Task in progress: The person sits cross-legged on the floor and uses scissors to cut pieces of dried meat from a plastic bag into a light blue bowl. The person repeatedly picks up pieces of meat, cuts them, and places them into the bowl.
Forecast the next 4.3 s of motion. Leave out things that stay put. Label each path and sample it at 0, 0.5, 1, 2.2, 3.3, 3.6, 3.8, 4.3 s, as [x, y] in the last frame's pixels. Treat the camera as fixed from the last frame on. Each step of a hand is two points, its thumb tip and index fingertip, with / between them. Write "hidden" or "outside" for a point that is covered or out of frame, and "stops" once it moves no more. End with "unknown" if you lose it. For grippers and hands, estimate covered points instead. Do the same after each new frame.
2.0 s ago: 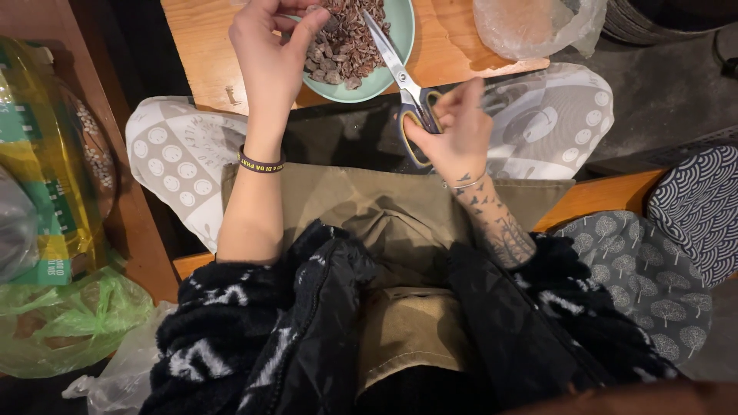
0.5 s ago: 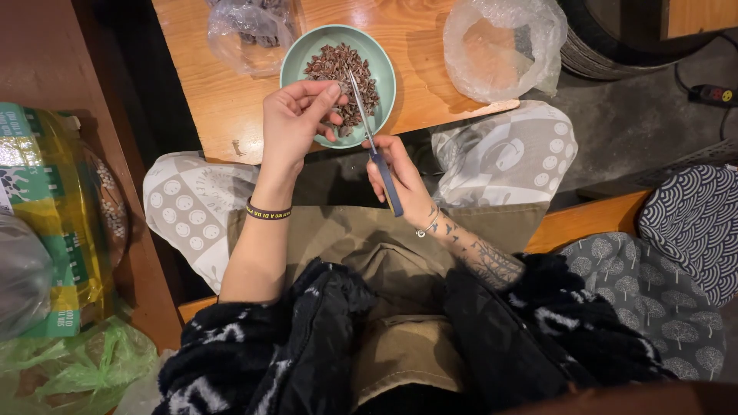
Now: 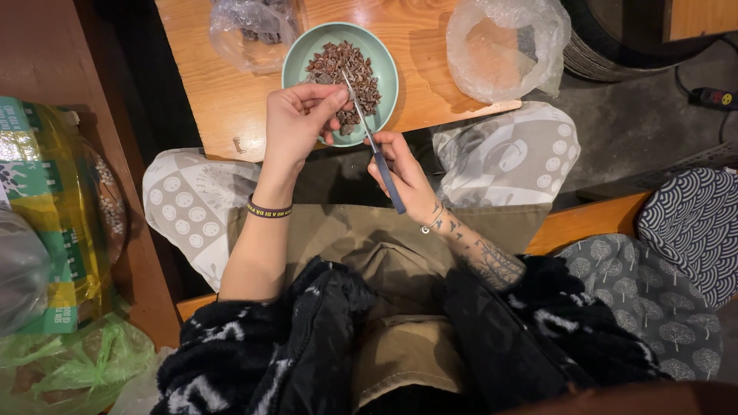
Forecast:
small dried meat piece: [348, 93] [350, 89] [354, 91] [348, 95] hidden hidden hidden [319, 77]
right hand: [370, 164]/[367, 141] [373, 162]/[369, 142] [372, 160]/[368, 140] [369, 156]/[362, 143] [383, 159]/[371, 147] [385, 158]/[375, 148] [381, 160]/[371, 148] [380, 152]/[372, 138]

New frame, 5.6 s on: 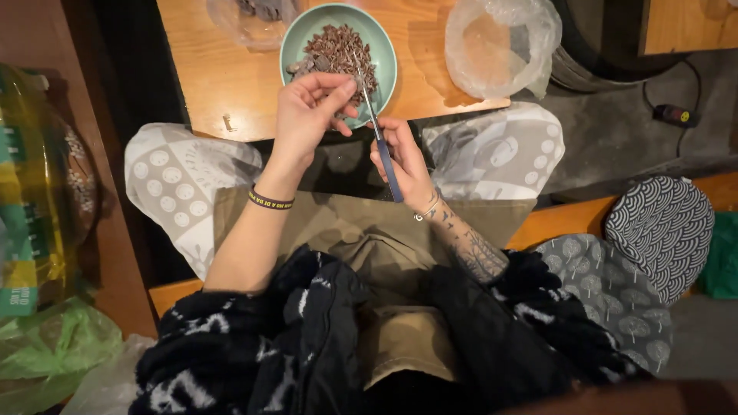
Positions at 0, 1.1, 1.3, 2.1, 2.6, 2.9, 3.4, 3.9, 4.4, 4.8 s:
blue-handled scissors: [378, 134] [369, 132] [369, 130] [365, 132] [366, 123] [369, 123] [374, 124] stops
left hand: [353, 86]/[352, 82] [345, 83]/[346, 78] [348, 85]/[347, 84] [341, 83]/[335, 73] [345, 86]/[334, 72] [354, 78]/[348, 66] [356, 80]/[357, 74] [357, 79]/[353, 72] [357, 80]/[351, 75] [363, 87]/[356, 80]
right hand: [374, 152]/[372, 126] [365, 151]/[362, 128] [365, 148]/[361, 128] [362, 146]/[362, 126] [361, 143]/[364, 123] [367, 142]/[366, 124] [372, 144]/[366, 130] stops

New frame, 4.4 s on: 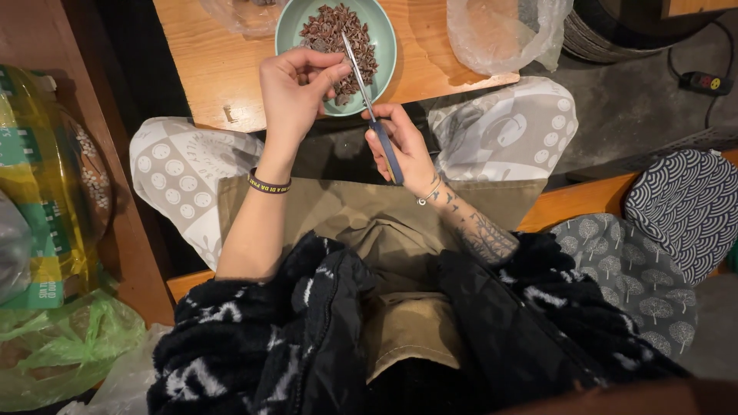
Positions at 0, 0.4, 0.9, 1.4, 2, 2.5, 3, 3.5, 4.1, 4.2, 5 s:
left hand: [349, 65]/[343, 60] [355, 72]/[348, 65] [353, 70]/[349, 63] [348, 67]/[342, 62] [345, 66]/[329, 55] [341, 59]/[344, 46] [349, 62]/[346, 59] [347, 64]/[343, 63] [338, 100]/[331, 96] [335, 92]/[331, 92] [335, 58]/[337, 48]

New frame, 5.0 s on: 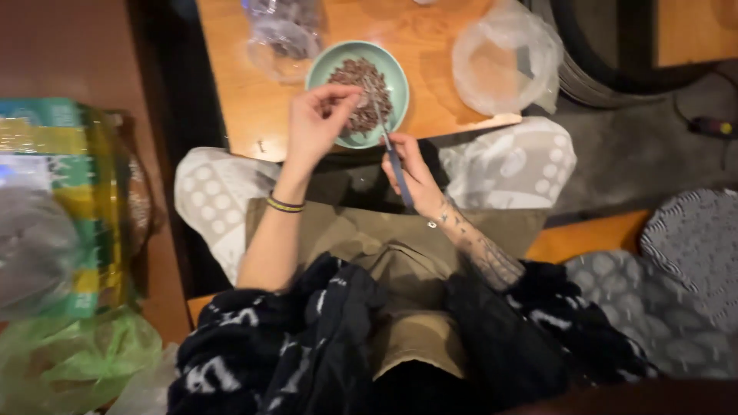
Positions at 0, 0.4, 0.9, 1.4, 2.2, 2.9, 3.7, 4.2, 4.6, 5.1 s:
left hand: [357, 97]/[360, 89] [367, 107]/[365, 105] [369, 108]/[367, 98] [365, 104]/[358, 96] [363, 106]/[361, 99] [365, 104]/[359, 100] [370, 104]/[363, 99] [359, 100]/[361, 96] [361, 98]/[358, 88] [364, 96]/[361, 92]

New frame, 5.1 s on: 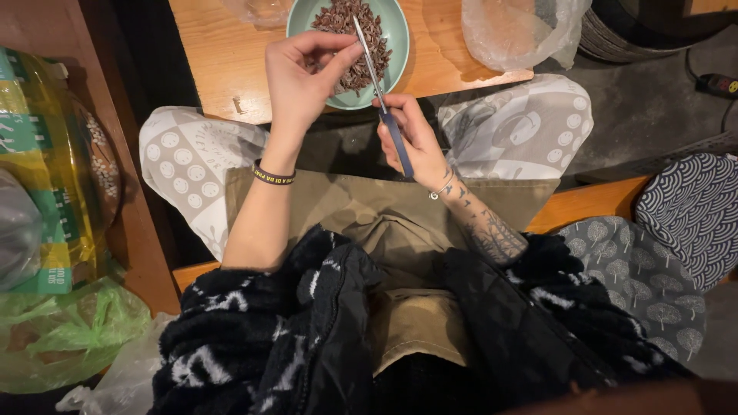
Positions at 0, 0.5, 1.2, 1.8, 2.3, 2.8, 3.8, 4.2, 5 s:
blue-handled scissors: [383, 103] [384, 106] [378, 108] [379, 117] hidden hidden [380, 138] [376, 144] [364, 143]
left hand: [360, 47]/[356, 41] [361, 49]/[356, 46] [362, 56]/[347, 43] [342, 62]/[338, 53] unknown
right hand: [380, 128]/[375, 107] [381, 128]/[376, 107] [376, 129]/[371, 106] [394, 148]/[390, 124] unknown

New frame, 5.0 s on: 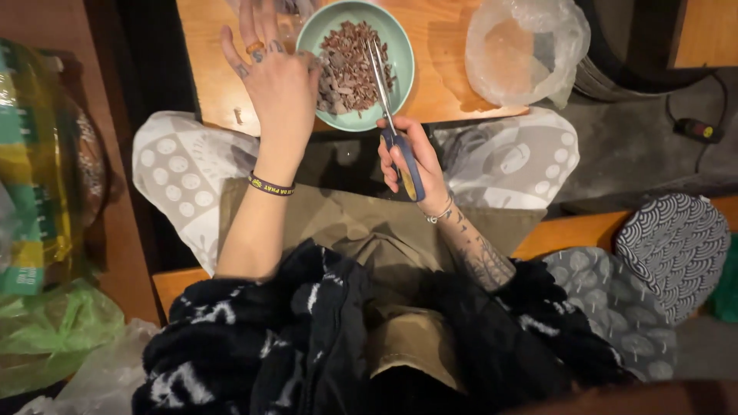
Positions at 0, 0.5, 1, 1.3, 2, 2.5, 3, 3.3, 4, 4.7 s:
small dried meat piece: [322, 69] [358, 67] [361, 75] [362, 70] [361, 69] [365, 76] [368, 74] [370, 82] [367, 84] [358, 82]
left hand: [325, 64]/[308, 60] [354, 70]/[355, 60] [366, 81]/[358, 70] [363, 76]/[356, 64] [361, 72]/[360, 65] [362, 76]/[361, 72] [369, 77]/[361, 68] [372, 83]/[365, 78] [365, 87]/[361, 77] [358, 81]/[356, 77]

